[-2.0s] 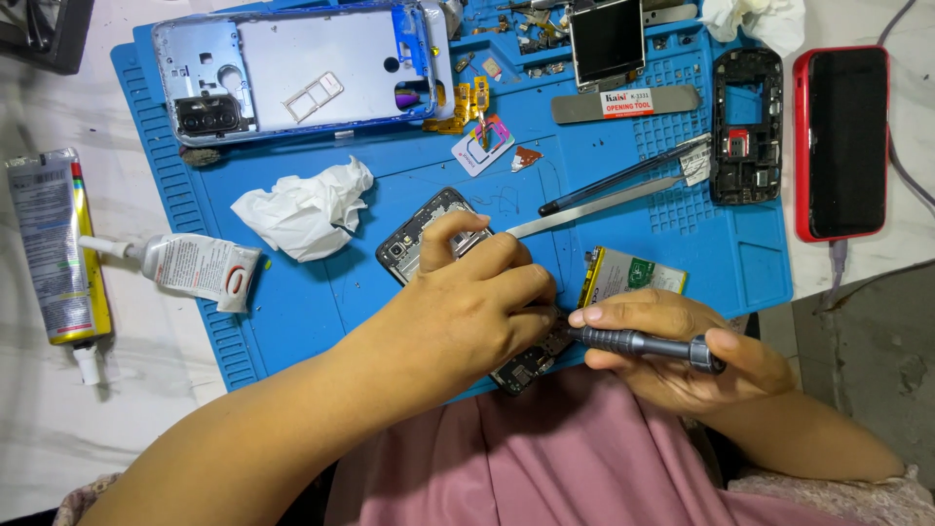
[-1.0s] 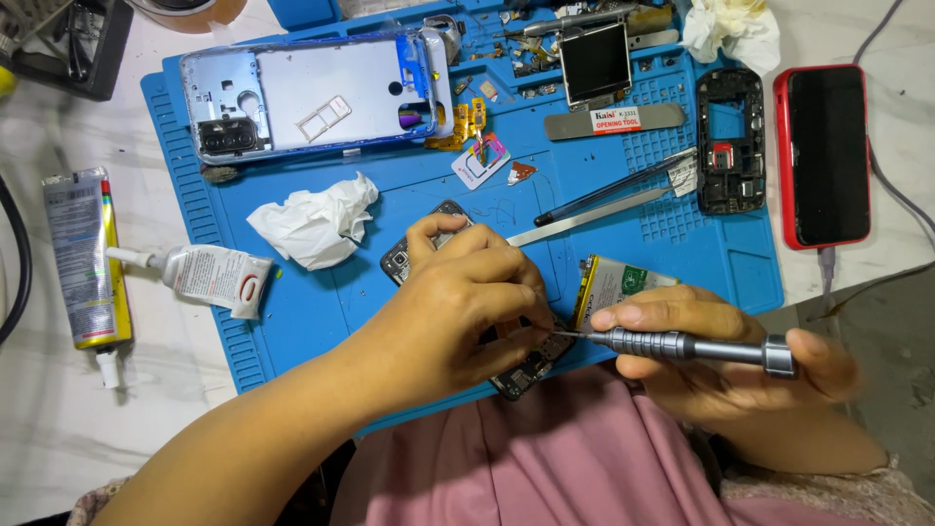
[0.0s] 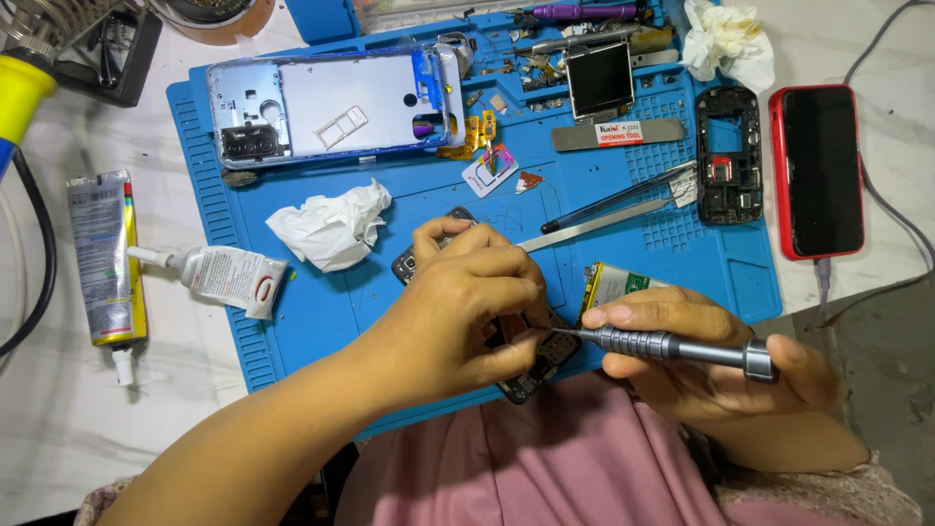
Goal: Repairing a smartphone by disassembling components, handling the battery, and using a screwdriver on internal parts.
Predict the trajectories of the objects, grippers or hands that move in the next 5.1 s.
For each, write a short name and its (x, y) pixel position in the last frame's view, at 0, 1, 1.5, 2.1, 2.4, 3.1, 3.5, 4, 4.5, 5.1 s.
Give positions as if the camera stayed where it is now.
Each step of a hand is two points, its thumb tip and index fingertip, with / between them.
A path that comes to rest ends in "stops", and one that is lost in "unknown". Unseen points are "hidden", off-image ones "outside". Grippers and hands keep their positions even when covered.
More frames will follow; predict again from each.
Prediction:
gray metal precision screwdriver: (669, 348) (669, 313) (662, 284) (592, 206) (533, 182) (517, 176) (503, 216) (491, 226) (506, 209) (501, 216)
left hand: (528, 345)/(523, 335) (510, 306)/(508, 302) (518, 300)/(509, 301) (399, 247)/(395, 250) (415, 289)/(412, 291) (420, 280)/(421, 283) (421, 279)/(422, 281) (421, 279)/(422, 281) (425, 284)/(435, 282) (426, 285)/(436, 281)
right hand: (625, 369)/(762, 355) (613, 339)/(747, 347) (607, 311)/(747, 277) (548, 241)/(646, 168) (507, 221)/(562, 142) (496, 209)/(538, 127) (486, 235)/(521, 188) (477, 234)/(496, 212) (492, 227)/(514, 162) (492, 232)/(506, 180)

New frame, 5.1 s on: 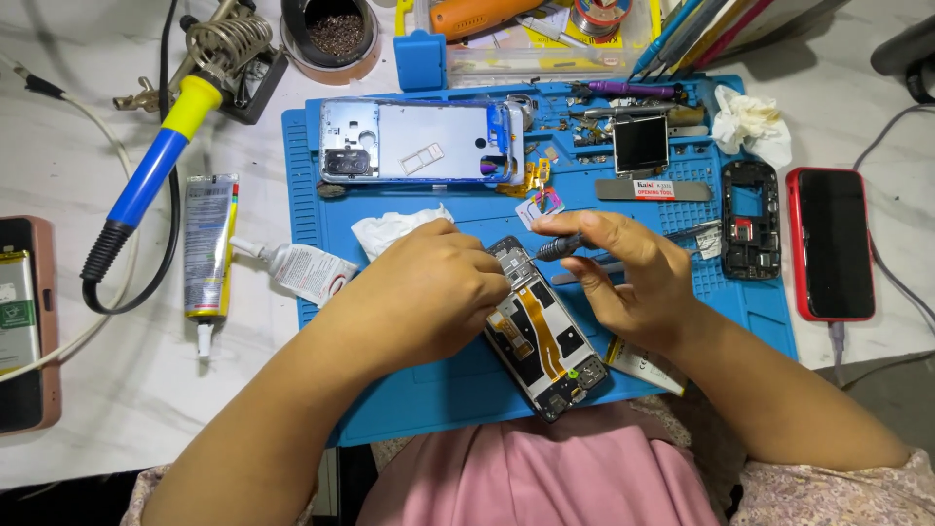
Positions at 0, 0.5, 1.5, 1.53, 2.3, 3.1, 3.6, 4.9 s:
left hand: (487, 305)/(495, 303) (488, 304)/(497, 302) (488, 314)/(493, 316) (491, 317)/(494, 319) (488, 304)/(494, 308) (488, 297)/(493, 299) (492, 296)/(491, 300) (514, 259)/(504, 262)
right hand: (552, 262)/(574, 216) (544, 266)/(570, 226) (560, 271)/(582, 220) (559, 275)/(577, 228) (571, 269)/(583, 234) (559, 259)/(573, 211) (554, 265)/(567, 218) (551, 263)/(581, 213)

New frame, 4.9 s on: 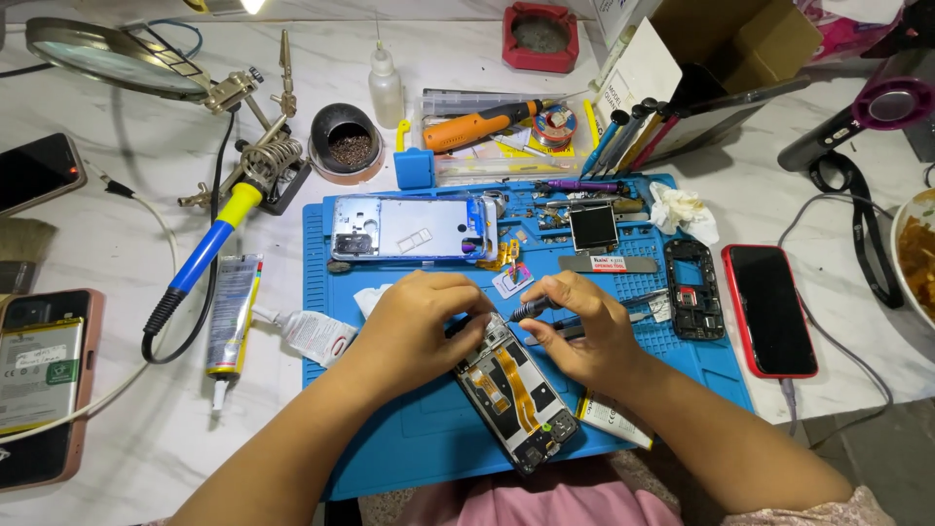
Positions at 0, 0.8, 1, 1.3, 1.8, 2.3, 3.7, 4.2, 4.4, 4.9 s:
gray metal precision screwdriver: (533, 308) (537, 298) (589, 298) (587, 301) (594, 300) (594, 305) (539, 317) (530, 318) (527, 318) (520, 328)
left hand: (489, 319)/(481, 321) (488, 314)/(486, 318) (494, 314)/(494, 313) (504, 326)/(500, 317) (505, 323)/(507, 312) (513, 316)/(509, 319) (467, 338)/(476, 334) (466, 347)/(472, 348) (467, 346)/(472, 345) (474, 345)/(475, 348)
right hand: (521, 323)/(537, 280) (522, 313)/(558, 262) (558, 315)/(642, 266) (557, 321)/(634, 284) (559, 322)/(640, 283) (561, 325)/(651, 276) (525, 339)/(551, 289) (518, 336)/(536, 294) (515, 335)/(533, 293) (514, 338)/(519, 301)

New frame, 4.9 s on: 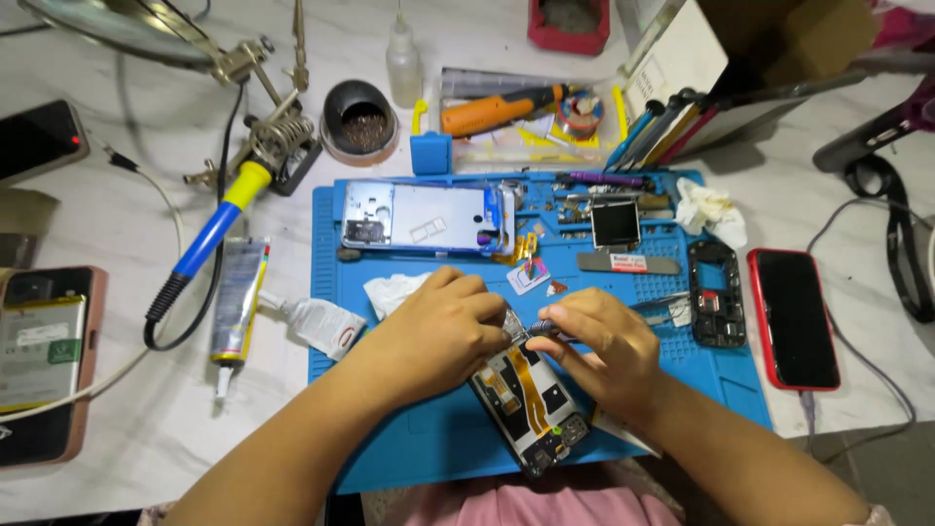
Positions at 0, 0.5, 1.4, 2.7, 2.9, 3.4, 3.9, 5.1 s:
gray metal precision screwdriver: (545, 330) (545, 317) (547, 325) (567, 344) (563, 357) (552, 390) (547, 349) (546, 335)
left hand: (495, 344)/(496, 347) (487, 353)/(501, 343) (493, 354)/(505, 347) (503, 355)/(520, 342) (505, 357)/(520, 346) (530, 368)/(557, 343) (515, 327)/(534, 310) (513, 305)/(532, 295)
right hand: (537, 340)/(547, 303) (546, 337)/(557, 281) (540, 344)/(553, 297) (557, 346)/(565, 316) (563, 347)/(570, 307) (548, 390)/(561, 407) (721, 338)/(765, 291) (793, 357)/(852, 314)

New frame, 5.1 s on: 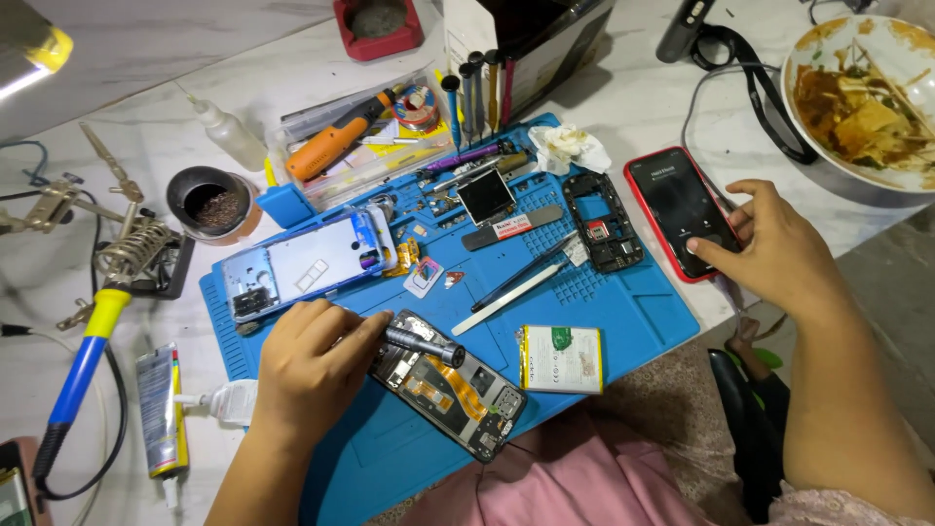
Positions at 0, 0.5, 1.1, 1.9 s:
gray metal precision screwdriver: (419, 343) (399, 349) (402, 345) (392, 333)
smartphone in red case: (682, 212) (673, 205) (671, 195) (840, 176)
left hand: (377, 328)/(387, 313) (352, 336)/(355, 326) (355, 338)/(357, 326) (348, 333)/(348, 321)
right hand: (699, 253)/(737, 189) (737, 219)/(728, 193) (721, 169)/(700, 180) (861, 192)/(841, 160)

